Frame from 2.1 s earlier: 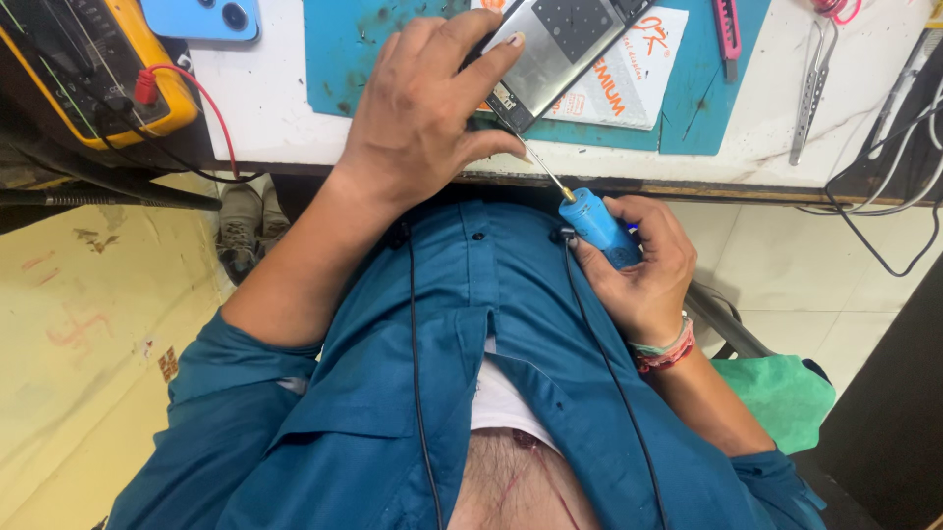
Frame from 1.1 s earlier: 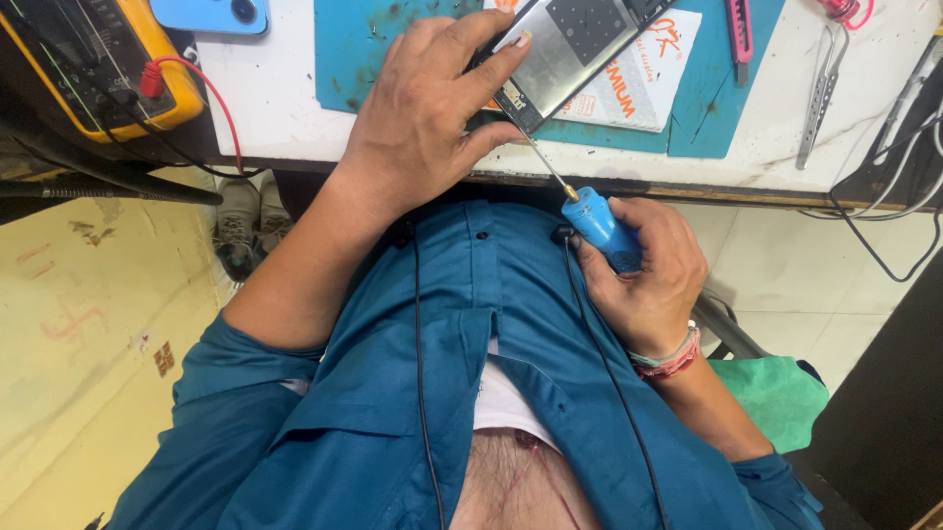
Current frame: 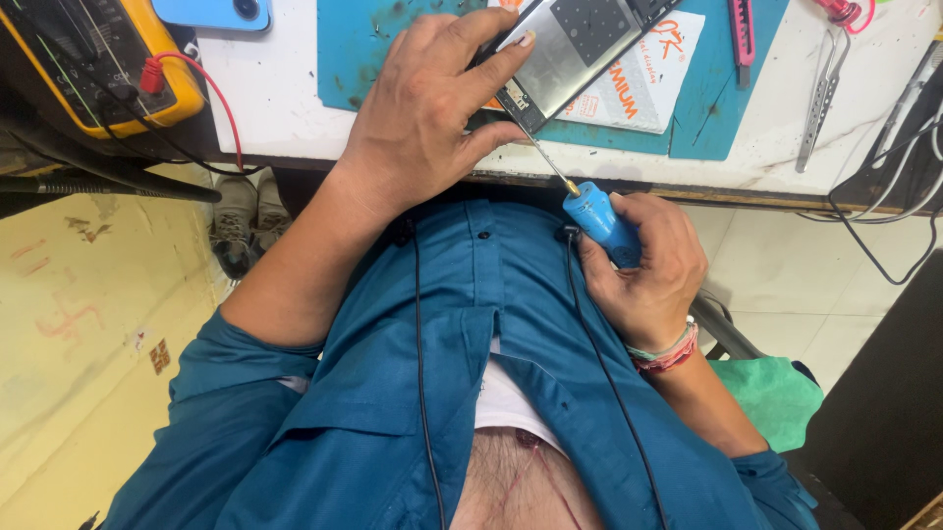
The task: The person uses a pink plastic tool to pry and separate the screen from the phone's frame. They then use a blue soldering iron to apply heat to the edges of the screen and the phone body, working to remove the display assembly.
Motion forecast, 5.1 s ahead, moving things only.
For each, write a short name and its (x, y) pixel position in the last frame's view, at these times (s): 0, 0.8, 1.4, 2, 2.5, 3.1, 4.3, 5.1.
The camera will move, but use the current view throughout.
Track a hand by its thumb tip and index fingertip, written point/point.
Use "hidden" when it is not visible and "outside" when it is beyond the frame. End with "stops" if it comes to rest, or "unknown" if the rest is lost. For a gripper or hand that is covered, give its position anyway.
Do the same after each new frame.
blue handheld tool with a thin metal tip: (600, 221) (606, 229) (604, 219) (595, 213) (592, 212) (589, 209) (587, 203) (589, 189)
left hand: (514, 145)/(520, 47) (512, 147)/(517, 46) (513, 143)/(519, 43) (513, 147)/(516, 46) (511, 149)/(517, 48) (514, 149)/(519, 47) (530, 151)/outside (529, 148)/outside
right hand: (589, 234)/(619, 203) (595, 238)/(625, 211) (597, 231)/(622, 199) (585, 228)/(612, 195) (584, 225)/(611, 191) (581, 225)/(607, 189) (583, 220)/(606, 181) (587, 208)/(604, 168)

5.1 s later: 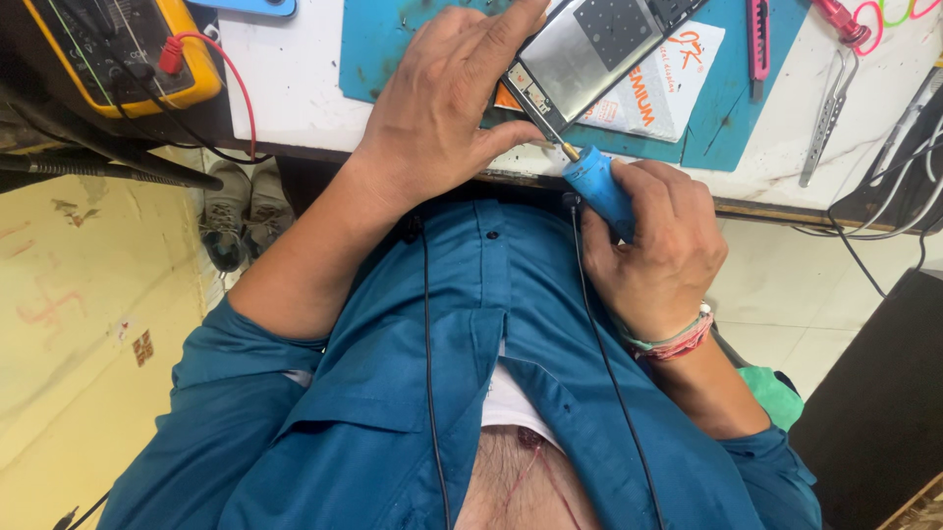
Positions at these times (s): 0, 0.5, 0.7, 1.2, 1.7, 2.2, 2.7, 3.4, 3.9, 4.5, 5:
blue handheld tool with a thin metal tip: (601, 190) (602, 195) (610, 204) (642, 228) (675, 233) (750, 152) (707, 81) (699, 102) (709, 85) (693, 93) (683, 104)
left hand: (544, 146)/outside (546, 145)/outside (542, 146)/outside (532, 135)/outside (530, 122)/(534, 0) (523, 132)/(506, 30) (534, 134)/(527, 30) stops
right hand: (597, 208)/(618, 169) (598, 214)/(621, 175) (604, 219)/(627, 183) (634, 238)/(659, 207) (670, 246)/(698, 223) (718, 166)/(773, 145) (733, 120)/(738, 84) (717, 132)/(731, 98) (740, 129)/(745, 91) (727, 131)/(735, 92) (699, 130)/(712, 97)

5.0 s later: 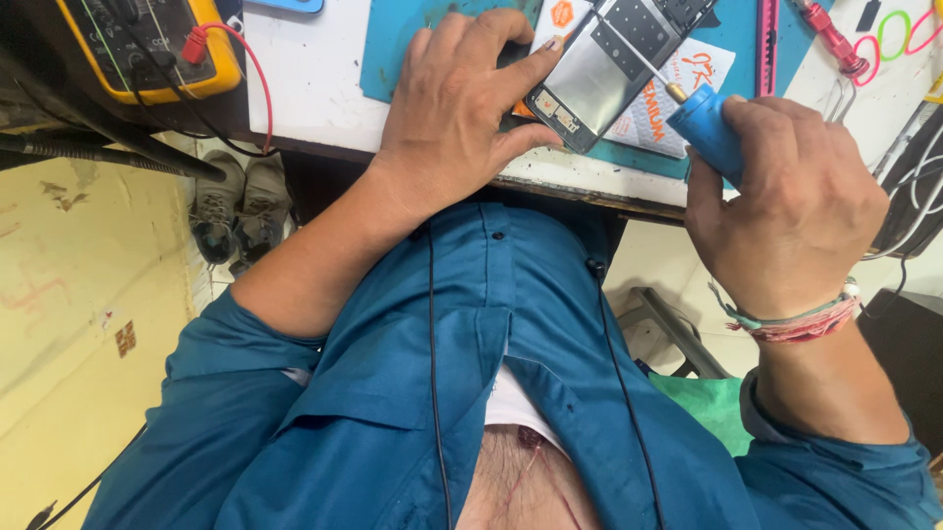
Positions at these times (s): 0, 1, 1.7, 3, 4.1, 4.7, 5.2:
blue handheld tool with a thin metal tip: (709, 131) (714, 211) (776, 257) outside stops
opened phone body with silver battery bay: (613, 59) (656, 18) (648, 8) (695, 39) (656, 35) (636, 42) (676, 40)
left hand: (555, 146)/(554, 49) (548, 136)/(560, 27) (438, 3)/outside (584, 140)/outside (557, 113)/outside (561, 113)/outside (541, 70)/(522, 40)
right hand: (716, 156)/(733, 126) (647, 211)/(684, 166) (676, 244)/(726, 198) (667, 69)/(679, 63) (638, 57)/outside (589, 102)/(684, 9) outside

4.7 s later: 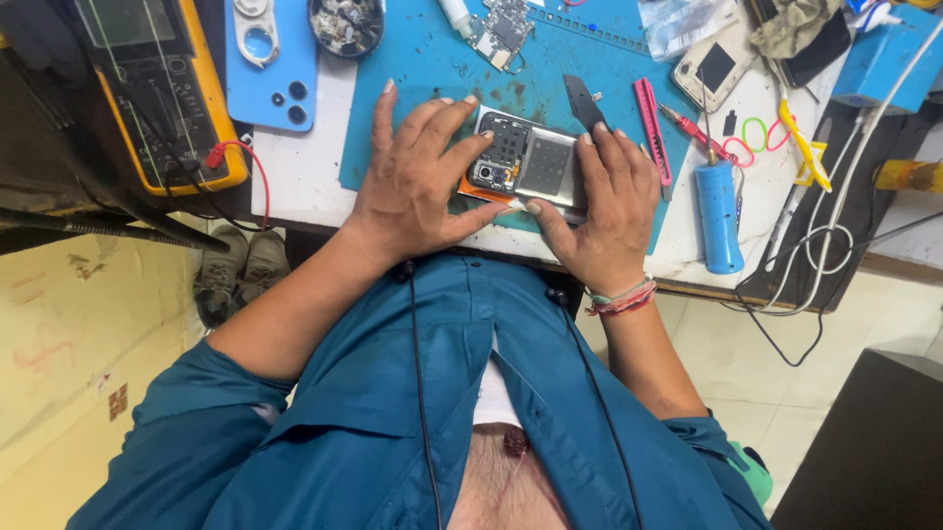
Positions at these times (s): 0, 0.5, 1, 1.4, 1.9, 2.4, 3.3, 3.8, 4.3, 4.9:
blue handheld tool with a thin metal tip: (718, 215) (718, 215) (718, 215) (718, 215) (718, 215) (718, 215) (718, 215) (718, 188) (741, 202) (531, 248)
opened phone body with silver battery bay: (536, 163) (551, 160) (553, 164) (550, 162) (561, 171) stops
thin black phone panel: hidden hidden hidden (721, 52) (579, 124) (530, 168) (581, 145) (473, 155) (464, 126) (454, 127)
left hand: (508, 210)/(481, 136) (488, 182)/(473, 163) (490, 172)/(472, 152) (483, 176)/(472, 142) (553, 140)/(563, 120) (490, 137)/(520, 161) (447, 120)/(442, 152) (462, 130)/(536, 135) (360, 63)/(514, 67) (353, 67)/(497, 68)
right hand: (530, 202)/(586, 138) (657, 109)/(679, 81) (693, 4)/outside (712, 108)/(730, 81) (588, 164)/(583, 150) (533, 233)/(545, 256) (661, 110)/(668, 77) (670, 151)/(712, 127) (692, 203)/(729, 185) (513, 263)/(546, 224)

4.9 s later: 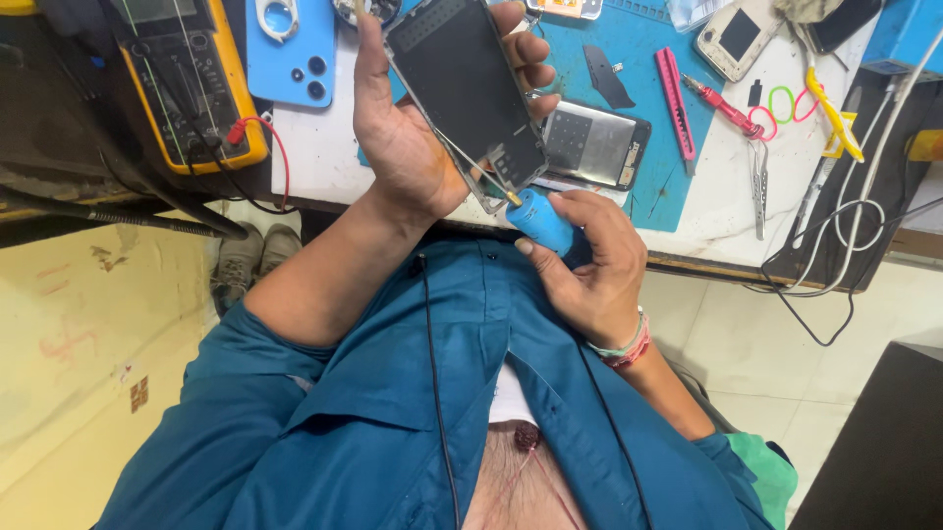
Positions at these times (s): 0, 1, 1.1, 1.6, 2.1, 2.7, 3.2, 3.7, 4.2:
blue handheld tool with a thin metal tip: (542, 222) (546, 219) (546, 219) (544, 218) (543, 220) (543, 220) (542, 222) (546, 219) (564, 199)
thin black phone panel: (463, 93) (467, 90) (468, 90) (462, 86) (454, 78) (446, 74) (439, 69) (454, 71) (492, 39)
left hand: (355, 26)/(509, 27) (361, 24)/(508, 29) (361, 23)/(507, 30) (352, 20)/(500, 29) (338, 14)/(486, 20) (330, 15)/(467, 18) (320, 15)/(460, 29) (353, 58)/(440, 35) (484, 73)/(461, 1)
right hand: (523, 240)/(558, 200) (522, 241)/(558, 200) (522, 241)/(557, 201) (521, 242)/(555, 202) (519, 244)/(554, 203) (520, 244)/(553, 203) (519, 246)/(551, 205) (522, 243)/(553, 203) (543, 225)/(567, 186)

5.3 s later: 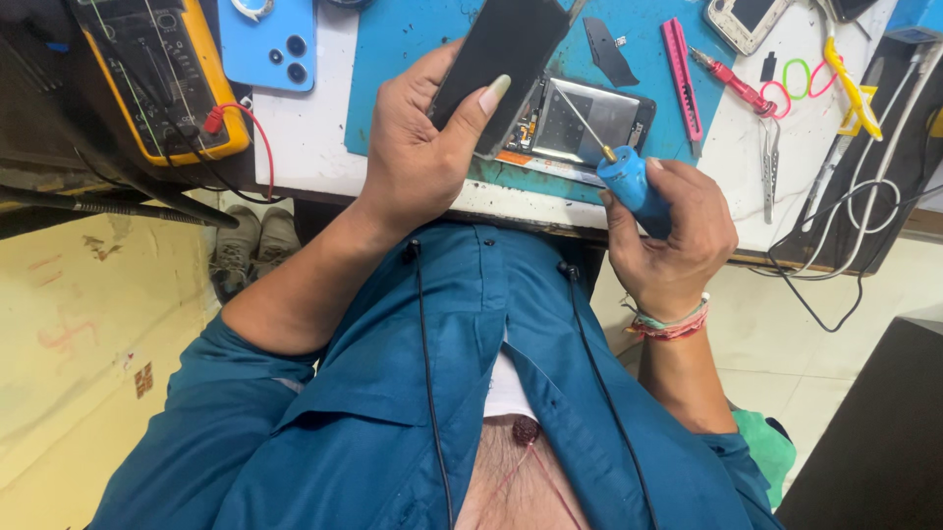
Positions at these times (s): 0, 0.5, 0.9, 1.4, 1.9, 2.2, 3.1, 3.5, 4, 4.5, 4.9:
blue handheld tool with a thin metal tip: (632, 187) (626, 189) (621, 187) (615, 190) (611, 195) (609, 196) (606, 201) (601, 200) stops
thin black phone panel: (501, 62) (502, 61) (504, 58) (505, 57) (510, 53) (514, 50) (513, 43) (514, 40) (510, 37) stops
left hand: (494, 91)/(510, 45) (495, 89)/(507, 36) (495, 85)/(507, 37) (496, 84)/(510, 28) (497, 79)/(511, 24) (500, 77)/(513, 28) (504, 70)/(513, 23) (503, 71)/(516, 17) (505, 63)/(523, 25) (478, 49)/(512, 19) (449, 34)/(524, 14)
right hand: (606, 188)/(650, 166) (601, 192)/(641, 170) (598, 197)/(643, 171) (594, 200)/(637, 175) (589, 206)/(633, 178) (588, 209)/(628, 181) (589, 208)/(624, 184) (582, 210)/(620, 183) (580, 212)/(617, 186) (578, 207)/(617, 184) (581, 204)/(620, 182)

